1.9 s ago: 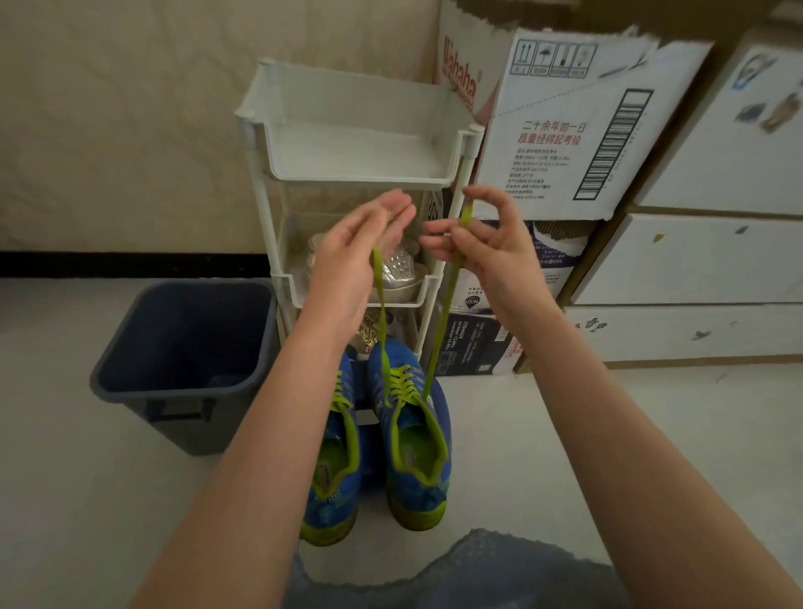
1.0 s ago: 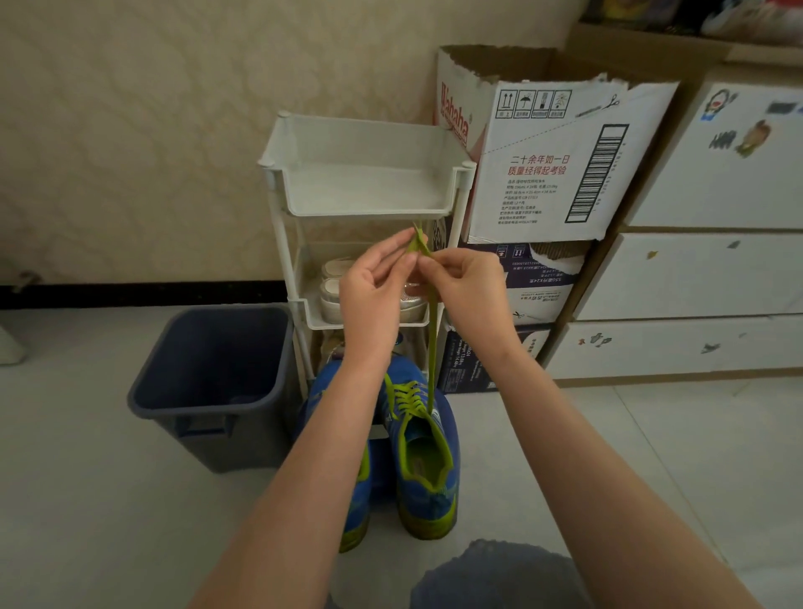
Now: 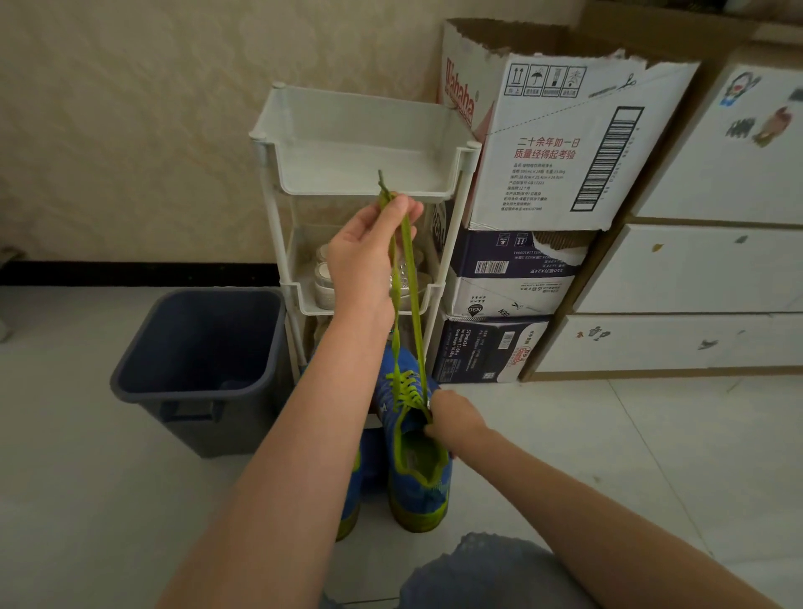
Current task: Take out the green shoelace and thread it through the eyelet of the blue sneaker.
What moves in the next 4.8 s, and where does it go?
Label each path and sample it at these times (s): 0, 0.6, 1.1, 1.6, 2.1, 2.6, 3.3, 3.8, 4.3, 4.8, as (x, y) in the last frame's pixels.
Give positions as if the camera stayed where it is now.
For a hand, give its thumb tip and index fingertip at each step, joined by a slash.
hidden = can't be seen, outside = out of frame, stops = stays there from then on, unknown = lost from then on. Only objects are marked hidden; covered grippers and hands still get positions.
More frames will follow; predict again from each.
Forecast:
green shoelace: (408, 320) (416, 315) (424, 337) (424, 319) (410, 390) (405, 392) stops
left hand: (407, 208)/(406, 202) (428, 204)/(418, 192) (435, 212)/(433, 207) (417, 368)/(408, 358) (405, 391)/(404, 399) (399, 404)/(393, 402) (382, 388)/(384, 398) (388, 375)/(390, 381) (403, 418)/(380, 385) (395, 418)/(381, 394)
right hand: (430, 425)/(435, 418) (400, 423)/(424, 419) (420, 202)/(416, 187) (449, 181)/(436, 181) (442, 292)/(440, 301) (419, 401)/(427, 409) (416, 393)/(424, 399) (420, 385)/(419, 386) (414, 416)/(411, 386) (423, 410)/(417, 391)

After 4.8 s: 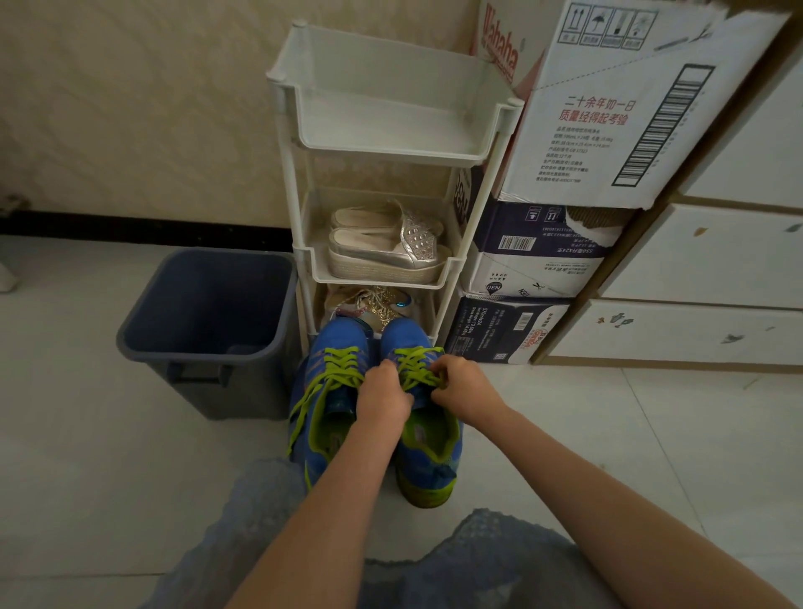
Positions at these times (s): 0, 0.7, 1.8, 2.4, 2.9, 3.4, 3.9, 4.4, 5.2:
left hand: (407, 394)/(394, 369) (400, 390)/(391, 354) (382, 352)/(395, 341) (392, 341)/(397, 339) (392, 342)/(395, 343) (386, 348)/(392, 346) (384, 355)/(395, 355) (392, 354)/(398, 355) (401, 357)/(402, 362)
right hand: (437, 389)/(431, 368) (433, 394)/(432, 369) (443, 358)/(423, 359) (429, 358)/(425, 356) (420, 355)/(417, 351) (415, 355)/(416, 353) (422, 349)/(421, 352) (421, 349)/(420, 350) (430, 365)/(426, 362)

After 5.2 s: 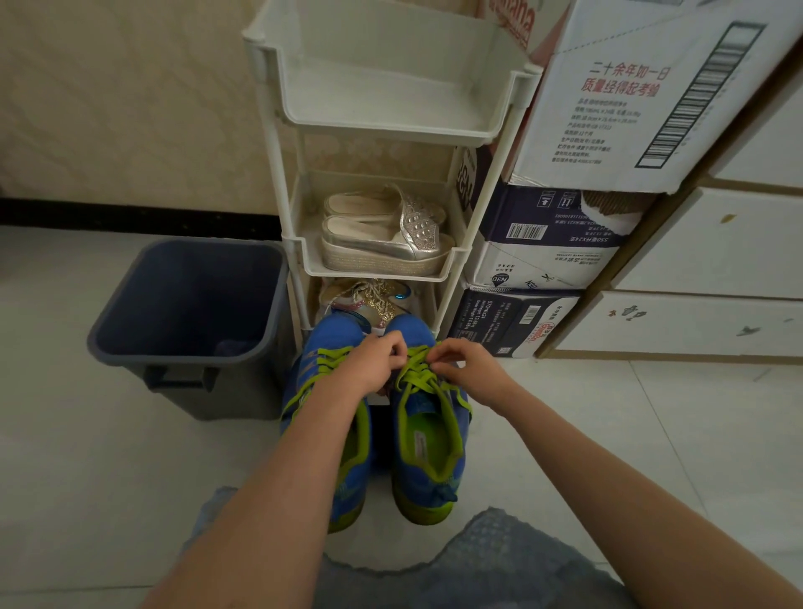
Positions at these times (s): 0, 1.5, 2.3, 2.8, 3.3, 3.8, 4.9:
left hand: (402, 358)/(403, 363) (401, 355)/(403, 359) (400, 371)/(405, 369) (402, 364)/(406, 363) (394, 379)/(402, 374) (397, 367)/(410, 368) (397, 343)/(393, 345)
right hand: (433, 366)/(429, 363) (431, 373)/(429, 372) (425, 362)/(420, 368) (427, 360)/(421, 367) (431, 383)/(432, 380) (434, 373)/(434, 375) (454, 360)/(450, 374)

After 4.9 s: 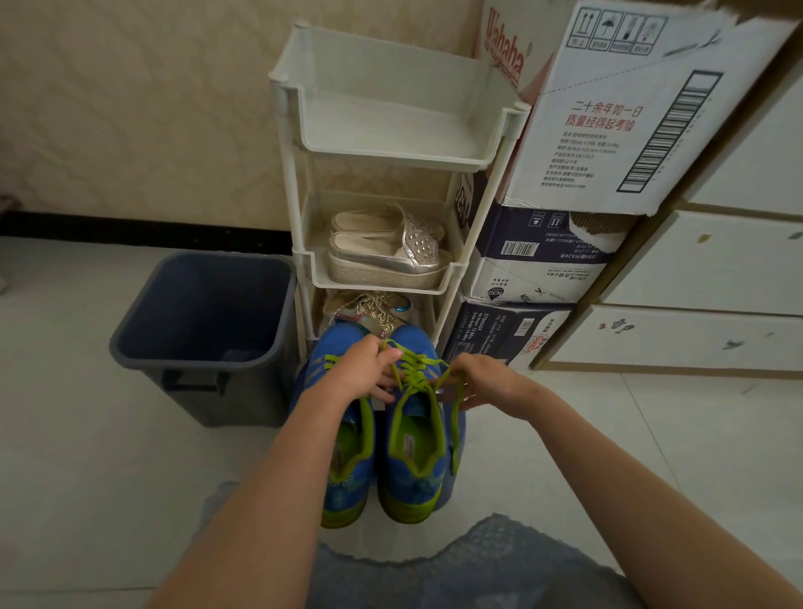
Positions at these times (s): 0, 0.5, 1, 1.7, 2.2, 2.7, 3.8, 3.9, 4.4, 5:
green shoelace: (415, 373) (414, 368) (410, 320) (421, 319) (420, 309) (433, 321) (416, 374) (416, 375) (417, 372) (419, 379)
left hand: (399, 350)/(395, 352) (432, 294)/(434, 304) (428, 213)/(446, 207) (449, 186)/(467, 211) (465, 196)/(481, 220) (446, 340)/(448, 351) (421, 403)/(388, 365) (422, 406)/(392, 368) (412, 379)/(396, 388) (421, 352)/(415, 373)
right hand: (452, 366)/(448, 379) (435, 310)/(440, 305) (460, 227)/(434, 202) (474, 190)/(464, 185) (462, 194)/(441, 196) (462, 234)/(450, 240) (430, 403)/(439, 407) (429, 396)/(434, 396) (424, 380)/(429, 384) (420, 349)/(414, 346)

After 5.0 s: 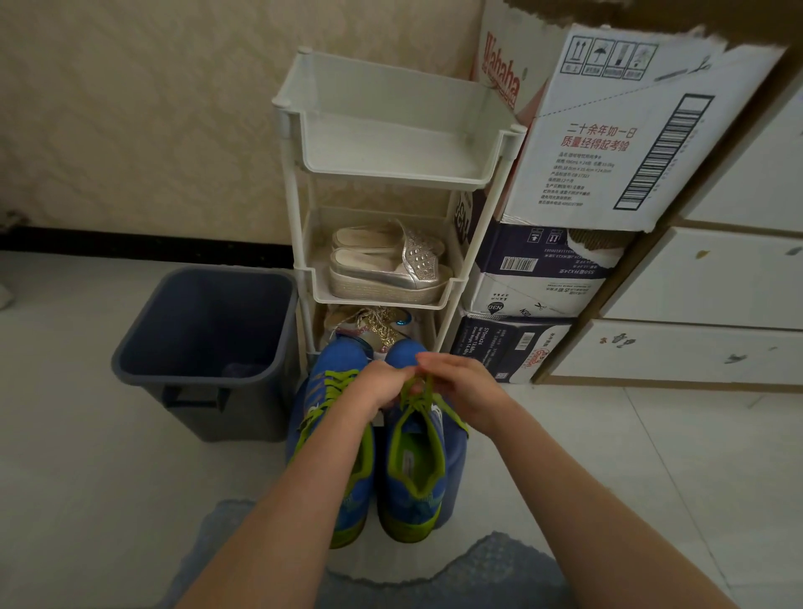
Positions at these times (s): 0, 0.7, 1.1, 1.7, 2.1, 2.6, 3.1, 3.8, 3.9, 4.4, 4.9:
green shoelace: (419, 396) (415, 387) (419, 384) (414, 378) (407, 389) (412, 395) (417, 396) (422, 391) (421, 394) (414, 390) (421, 392)
left hand: (421, 369)/(415, 389) (421, 364)/(418, 365) (414, 374)/(427, 369) (407, 364)/(410, 360) (413, 358)/(415, 352) (380, 381)/(387, 338) (392, 394)/(381, 407) (433, 380)/(442, 393) (442, 384)/(442, 391) (426, 366)/(431, 386) (419, 389)/(420, 374)
right hand: (420, 366)/(414, 362) (425, 371)/(425, 384) (420, 379)/(405, 366) (482, 360)/(474, 350) (417, 376)/(412, 360) (453, 421)/(447, 413) (450, 420)/(456, 431) (423, 371)/(430, 371) (418, 371)/(422, 371) (420, 381)/(421, 373) (430, 409)/(424, 410)

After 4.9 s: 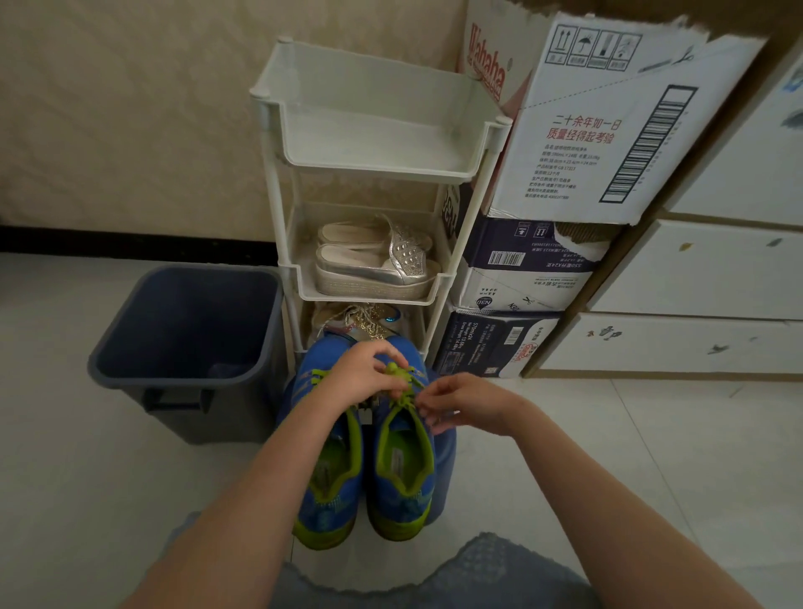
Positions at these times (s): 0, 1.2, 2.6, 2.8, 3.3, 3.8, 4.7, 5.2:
green shoelace: (404, 390) (409, 385) (337, 427) stops
green shoelace: (319, 377) (319, 377) (310, 401) (306, 400) (305, 389) (307, 390) stops
left hand: (407, 385)/(408, 370) (414, 388)/(409, 377) (299, 409)/(293, 447) (313, 410)/(311, 426) (281, 288)/(302, 285) (299, 256)/(314, 241) (322, 412)/(320, 390) (323, 411)/(325, 392)
right hand: (419, 406)/(413, 407) (418, 380)/(415, 387) (327, 414)/(334, 394) (321, 396)/(329, 389) (340, 315)/(331, 314) (348, 293)/(343, 290) (337, 388)/(342, 399) (323, 395)/(332, 394)

